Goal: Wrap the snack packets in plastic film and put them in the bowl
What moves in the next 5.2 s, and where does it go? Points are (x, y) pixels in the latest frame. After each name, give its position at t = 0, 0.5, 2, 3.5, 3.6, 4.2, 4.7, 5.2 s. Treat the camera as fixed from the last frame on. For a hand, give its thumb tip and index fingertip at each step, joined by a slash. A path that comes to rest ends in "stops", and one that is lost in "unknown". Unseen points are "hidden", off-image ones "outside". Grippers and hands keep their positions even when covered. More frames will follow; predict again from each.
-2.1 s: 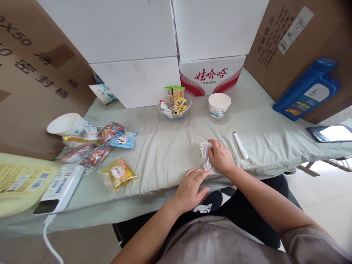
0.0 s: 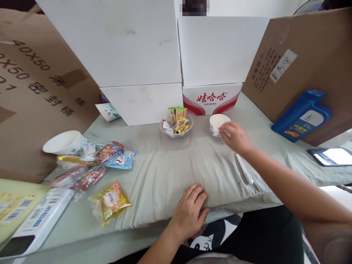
yellow snack packet: (112, 201) (112, 201) (207, 196) (201, 181) (201, 181) (200, 178) (205, 174) (179, 170)
clear plastic film sheet: (107, 204) (107, 204) (208, 192) (196, 182) (196, 183) (199, 191) (200, 191) (190, 195)
white utility knife: (244, 168) (244, 168) (232, 175) (258, 183) stops
left hand: (205, 208)/(209, 197) (209, 211)/(210, 198) (204, 204)/(198, 191) (159, 199)/(159, 193) (170, 197)/(173, 190) (188, 221)/(190, 220) (202, 185)/(203, 170) (176, 175)/(174, 166)

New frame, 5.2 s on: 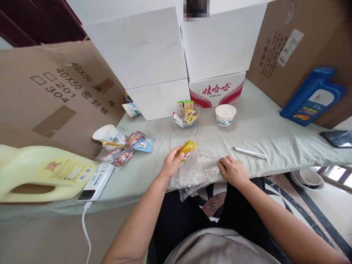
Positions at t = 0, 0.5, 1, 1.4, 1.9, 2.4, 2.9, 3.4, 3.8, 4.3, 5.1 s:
yellow snack packet: (186, 150) (147, 161) (143, 163) stops
clear plastic film sheet: (197, 172) (193, 171) (204, 169) (203, 167) (203, 166) (203, 163) (200, 160) (201, 159) (201, 155) (205, 156) (203, 164)
left hand: (184, 153)/(183, 148) (154, 162)/(149, 158) (200, 166)/(199, 155) (195, 194)/(196, 181) (184, 183)/(188, 182) (183, 175)/(181, 169) (177, 161)/(171, 155) (179, 152)/(174, 147) (176, 150)/(175, 145) (202, 161)/(203, 150) (180, 184)/(183, 176)
right hand: (220, 162)/(220, 163) (219, 164)/(220, 162) (220, 158)/(221, 147) (226, 178)/(222, 160) (226, 169)/(221, 162) (224, 185)/(220, 176) (226, 153)/(224, 149) (224, 151)/(223, 145) (223, 143)/(221, 140) (226, 142)/(224, 139) (232, 178)/(228, 170)

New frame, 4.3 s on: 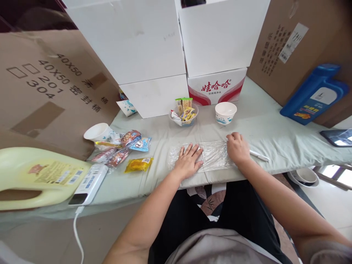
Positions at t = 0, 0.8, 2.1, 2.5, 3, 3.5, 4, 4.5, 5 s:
clear plastic film sheet: (205, 156) (203, 165) (206, 156) (209, 161) (214, 192) (207, 165) (208, 169) (205, 167) (208, 173)
left hand: (202, 161)/(203, 150) (180, 186)/(182, 177) (198, 161)/(198, 152) (198, 166)/(196, 155) (209, 178)/(210, 162) (200, 172)/(204, 159) (202, 163)/(204, 163) (199, 162)/(204, 159) (207, 167)/(207, 158)
right hand: (227, 141)/(225, 139) (233, 179)/(229, 170) (208, 172)/(208, 154) (231, 181)/(230, 162) (230, 226)/(225, 231) (203, 150)/(203, 151) (203, 151)/(203, 150) (208, 190)/(203, 173) (212, 186)/(206, 185)

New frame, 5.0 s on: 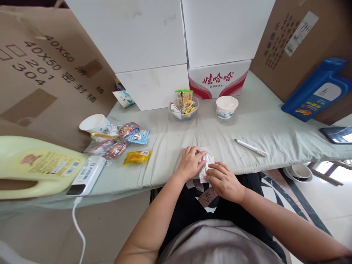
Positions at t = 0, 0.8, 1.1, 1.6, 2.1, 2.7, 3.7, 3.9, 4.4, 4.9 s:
clear plastic film sheet: (206, 166) (201, 154) (204, 154) (219, 116) hidden hidden hidden hidden hidden hidden
blue and red-brown snack packet: (129, 131) (129, 131) (129, 131) (129, 131) (129, 131) (129, 131) (129, 131) (129, 131) (130, 129) (197, 158)
clear plastic film sheet: (129, 131) (129, 131) (129, 131) (129, 131) (129, 131) (129, 131) (129, 131) (129, 131) (130, 129) (197, 158)
left hand: (205, 161)/(206, 152) (199, 154)/(198, 152) (199, 157)/(198, 154) (196, 156)/(198, 153) (198, 157)/(200, 154) (199, 159)/(201, 155) (176, 109)/(172, 97) (165, 120)/(163, 111) (134, 134)/(128, 128) (199, 148)/(194, 155)
right hand: (210, 179)/(204, 179) (201, 150)/(201, 149) (210, 145)/(207, 141) (221, 117)/(216, 118) (217, 107)/(218, 108) (234, 140)/(233, 136) (239, 146)/(238, 142) stops

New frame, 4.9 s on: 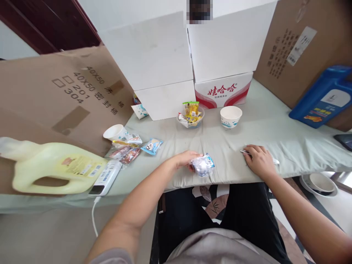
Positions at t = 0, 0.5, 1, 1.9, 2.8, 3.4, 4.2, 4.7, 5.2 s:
white utility knife: (260, 157) (244, 156) (250, 155) (258, 158) stops
blue and red-brown snack packet: (202, 164) (204, 160) (205, 160) (202, 159) (203, 175) (207, 172) (205, 169) (207, 171) (195, 138)
clear plastic film sheet: (203, 164) (204, 156) (208, 159) (197, 160) (195, 177) (203, 177) (195, 177) (196, 182) (192, 171)
left hand: (204, 154)/(200, 161) (199, 164)/(198, 158) (200, 164)/(199, 157) (190, 170)/(191, 165) (170, 166)/(169, 164) (201, 169)/(196, 166) (197, 168)/(194, 165) (206, 166)/(203, 165) unknown
right hand: (244, 153)/(244, 150) (231, 154)/(228, 150) (232, 154)/(233, 154) (219, 163)/(213, 158) (238, 175)/(232, 174) (216, 164)/(210, 157) (218, 165)/(212, 159) stops

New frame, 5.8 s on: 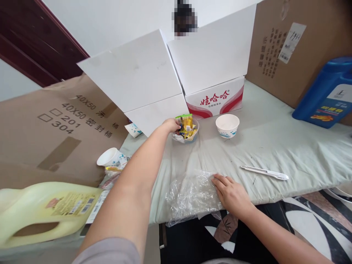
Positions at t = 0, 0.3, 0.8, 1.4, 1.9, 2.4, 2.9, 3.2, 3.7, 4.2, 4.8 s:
clear plastic film sheet: (193, 195) (193, 195) (204, 190) (207, 185) (204, 183) (198, 182) (198, 188) (199, 193) (202, 193) stops
left hand: (182, 127)/(180, 125) (178, 130)/(179, 126) (193, 185)/(190, 175) (189, 188)/(188, 176) (192, 183)/(190, 169) (181, 194)/(181, 190) (170, 207)/(169, 204) (168, 194)/(165, 193) (174, 179)/(172, 175) (171, 178)/(171, 172) (191, 205)/(189, 184)
right hand: (219, 187)/(212, 181) (218, 187)/(212, 181) (224, 185)/(223, 174) (221, 167)/(221, 159) (208, 174)/(207, 159) (214, 201)/(213, 184) (239, 218)/(237, 220) (233, 182)/(230, 182) (233, 179)/(232, 174) (231, 181)/(231, 175) (216, 206)/(216, 176)

